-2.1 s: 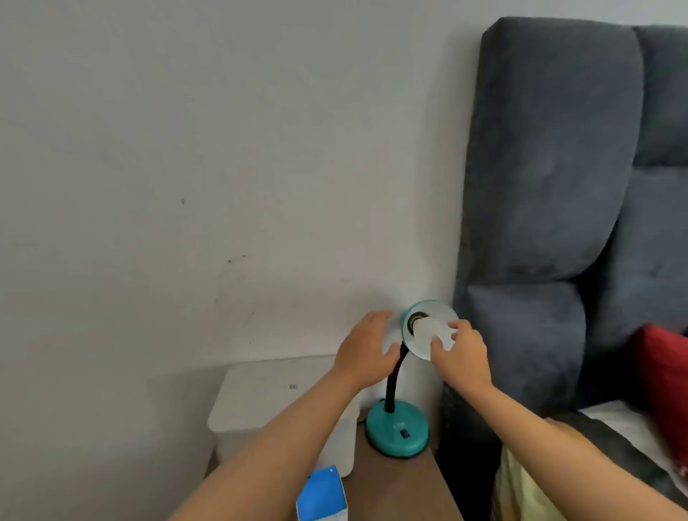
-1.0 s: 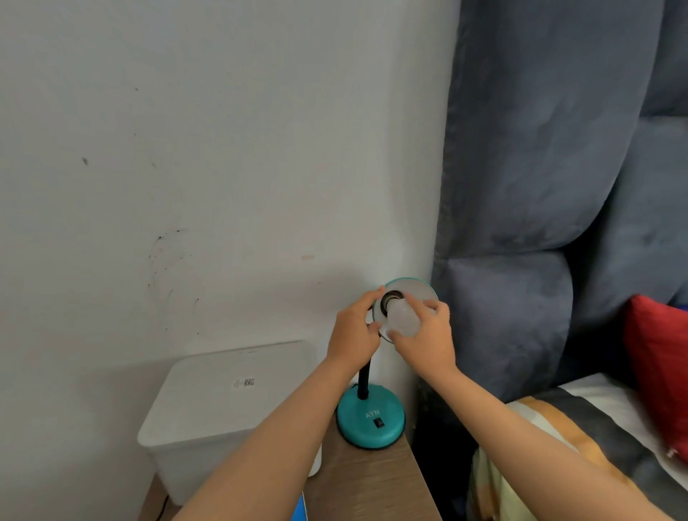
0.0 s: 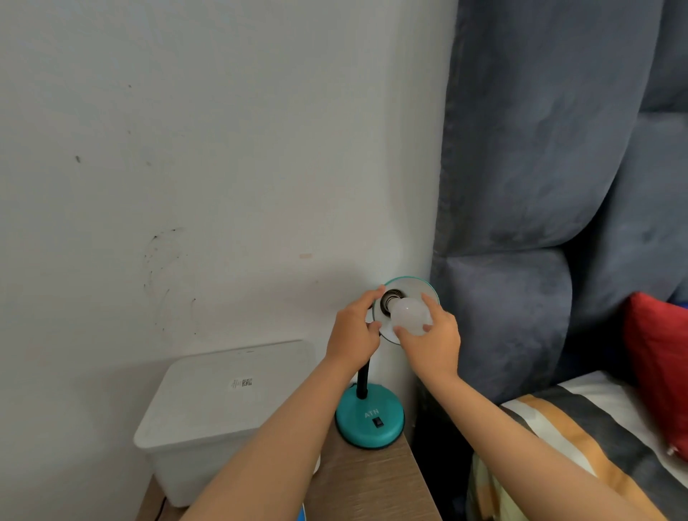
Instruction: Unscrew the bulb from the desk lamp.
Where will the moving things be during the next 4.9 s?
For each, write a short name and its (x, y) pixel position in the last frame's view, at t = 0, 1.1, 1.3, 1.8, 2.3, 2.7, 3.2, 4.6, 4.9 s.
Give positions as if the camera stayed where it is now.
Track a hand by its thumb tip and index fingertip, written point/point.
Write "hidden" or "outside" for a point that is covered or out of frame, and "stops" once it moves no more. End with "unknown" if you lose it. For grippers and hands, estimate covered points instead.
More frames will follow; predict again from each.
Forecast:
white light bulb: (407, 314) (409, 313) (407, 313) (407, 312) (408, 314) (408, 315) (407, 317) outside outside
blue and white bulb packaging box: (302, 515) hidden hidden hidden hidden hidden hidden outside outside
left hand: (377, 325)/(385, 288) (378, 325)/(386, 288) (379, 325)/(387, 288) (377, 326)/(386, 290) (377, 325)/(385, 289) (377, 325)/(385, 288) (376, 324)/(384, 288) (296, 516)/(255, 486) outside/(262, 508)
right hand: (398, 325)/(423, 294) (400, 316)/(434, 302) (394, 314)/(423, 304) (395, 318)/(426, 302) (398, 315)/(425, 305) (399, 315)/(427, 311) (397, 318)/(427, 309) (337, 510)/(358, 473) outside/(352, 511)

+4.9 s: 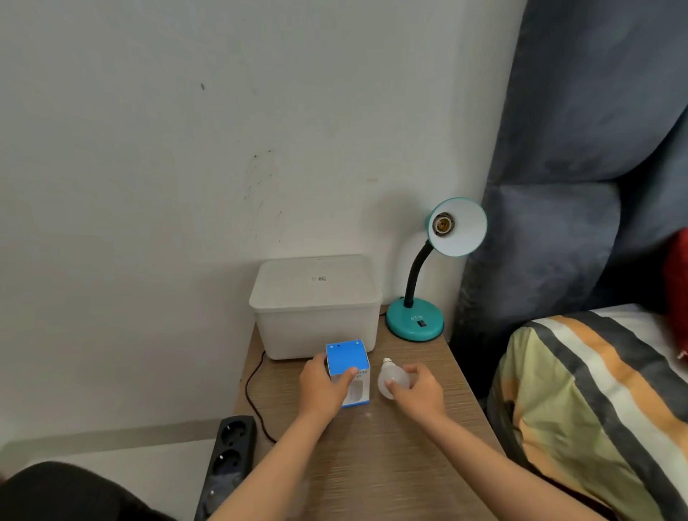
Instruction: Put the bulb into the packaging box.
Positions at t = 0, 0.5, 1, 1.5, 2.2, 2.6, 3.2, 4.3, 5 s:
white light bulb: (392, 378) (381, 387) stops
white light bulb: hidden hidden hidden hidden (344, 361) (344, 359) (350, 344) (387, 380) (387, 384)
left hand: (356, 367)/(339, 356) (355, 368)/(332, 352) (354, 369)/(334, 351) (342, 365)/(328, 357) (350, 374)/(328, 328) (347, 381)/(327, 329) (347, 379)/(327, 328) (345, 376)/(335, 344) (346, 372)/(336, 347)
right hand: (388, 381)/(403, 369) (381, 361)/(384, 346) (364, 366)/(365, 353) (363, 365)/(364, 350) (361, 364)/(355, 327) (341, 366)/(347, 342) (346, 351)/(352, 319) (360, 361)/(360, 352) (357, 366)/(360, 359)

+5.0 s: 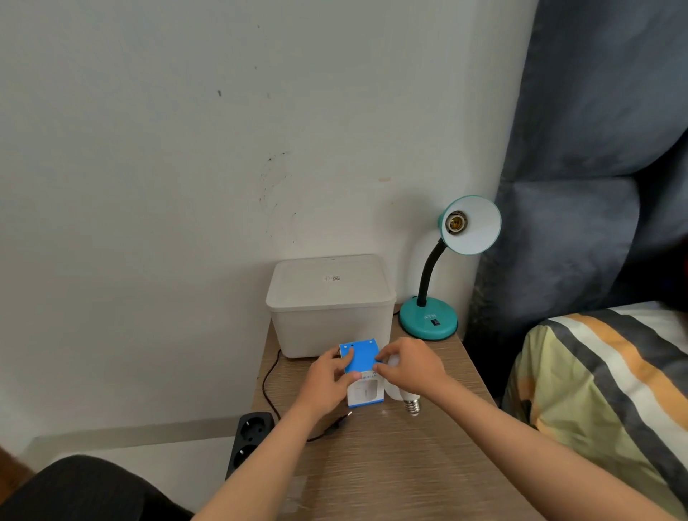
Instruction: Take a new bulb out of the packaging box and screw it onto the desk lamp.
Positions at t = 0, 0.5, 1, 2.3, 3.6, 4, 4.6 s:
white light bulb: (403, 381) (433, 337) (497, 242) (473, 228) stops
left hand: (361, 370)/(351, 345) (373, 333)/(359, 305) (444, 249)/(432, 225) (445, 235)/(452, 206) stops
right hand: (372, 363)/(375, 357) (428, 335)/(425, 315) (488, 253)/(506, 227) (462, 234)/(483, 216) (461, 234)/(472, 211) (461, 232)/(475, 212) (460, 233)/(484, 212)

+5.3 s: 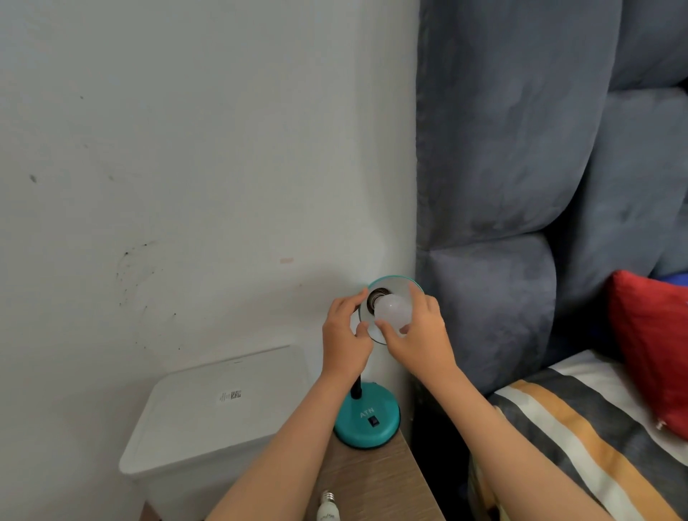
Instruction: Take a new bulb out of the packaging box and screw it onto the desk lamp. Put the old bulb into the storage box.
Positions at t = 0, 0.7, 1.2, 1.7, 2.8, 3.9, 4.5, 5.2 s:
white storage box lid: (219, 403) (219, 403) (219, 403) (219, 403) (219, 403) (219, 403) (230, 401) (236, 369)
left hand: (362, 325)/(368, 292) (362, 325)/(368, 291) (364, 325)/(368, 291) (363, 325)/(370, 292) (364, 325)/(369, 291) (360, 324)/(357, 295) (215, 427)/(162, 406) (195, 440)/(147, 397)
right hand: (381, 320)/(403, 289) (381, 321)/(401, 286) (385, 321)/(404, 292) (385, 310)/(410, 300) (384, 313)/(408, 301) (386, 327)/(404, 295) (269, 407)/(296, 374) (268, 385)/(291, 366)

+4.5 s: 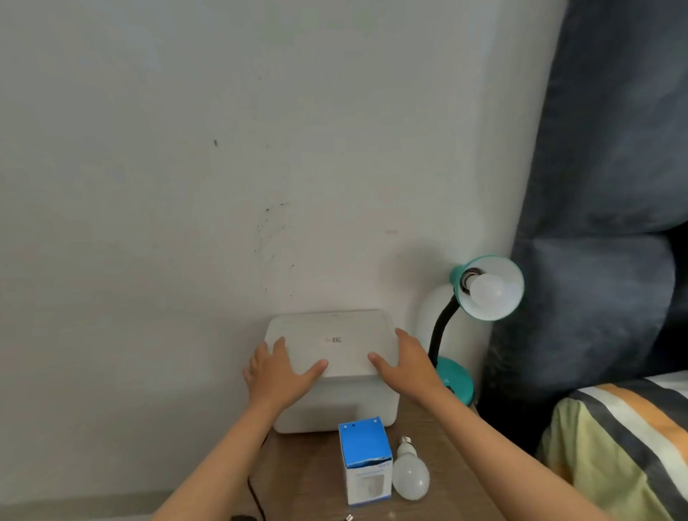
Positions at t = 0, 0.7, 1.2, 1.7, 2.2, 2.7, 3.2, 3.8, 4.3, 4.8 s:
white light bulb: (410, 473) (410, 473) (410, 473) (410, 473) (410, 473) (410, 473) (434, 458) (354, 330) (345, 334) (347, 338)
white storage box lid: (332, 344) (334, 320) (393, 418) outside outside outside stops
left hand: (326, 359)/(281, 336) (318, 362)/(278, 325) outside/(295, 444) outside outside (322, 437)/(277, 402) (303, 368)/(262, 359) (302, 369)/(258, 357) (301, 368)/(258, 356) (314, 392)/(271, 379)
right hand: (371, 352)/(391, 331) (371, 333)/(389, 323) (463, 480)/(480, 428) outside outside (405, 512)/(412, 457) (413, 477)/(431, 448) (351, 338)/(356, 318) (345, 334)/(356, 316) (379, 388)/(383, 363)

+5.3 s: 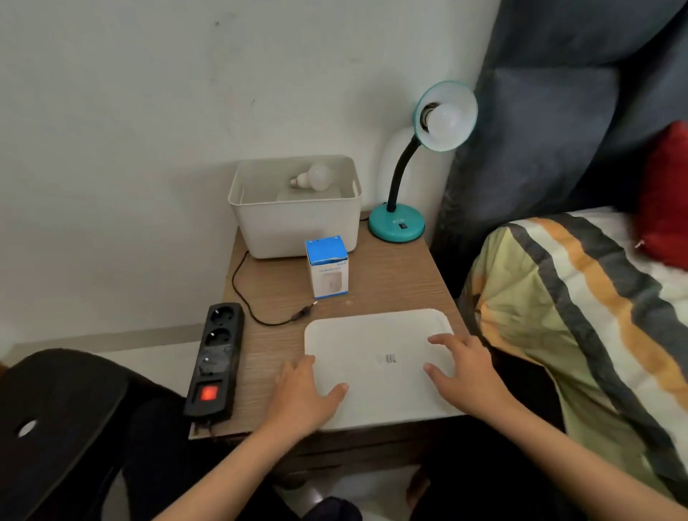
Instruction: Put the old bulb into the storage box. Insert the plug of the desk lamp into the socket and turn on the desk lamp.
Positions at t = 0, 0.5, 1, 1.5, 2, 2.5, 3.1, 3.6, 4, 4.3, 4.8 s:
white storage box lid: (385, 364) (383, 337) (326, 211) (302, 188) (302, 188) (300, 183) (296, 179) stops
black lamp plug with cord: (303, 312) (303, 312) (303, 312) (303, 312) (303, 312) (303, 312) (303, 312) (296, 321) (231, 300) (217, 313) (216, 315)
left hand: (346, 379)/(313, 353) (345, 370)/(311, 333) (283, 221)/(249, 195) (271, 185)/(241, 175) (273, 190)/(247, 169) (269, 185)/(246, 173) (245, 301)/(220, 276) (236, 350)/(205, 327) stops
right hand: (425, 363)/(429, 336) (426, 358)/(441, 325) (358, 208)/(375, 188) (324, 178)/(340, 172) (316, 179)/(333, 160) (330, 169)/(340, 170) (287, 298)/(282, 286) (292, 321)/(295, 319) (229, 295)/(230, 294) (212, 306)/(218, 303) (213, 303)/(220, 303)

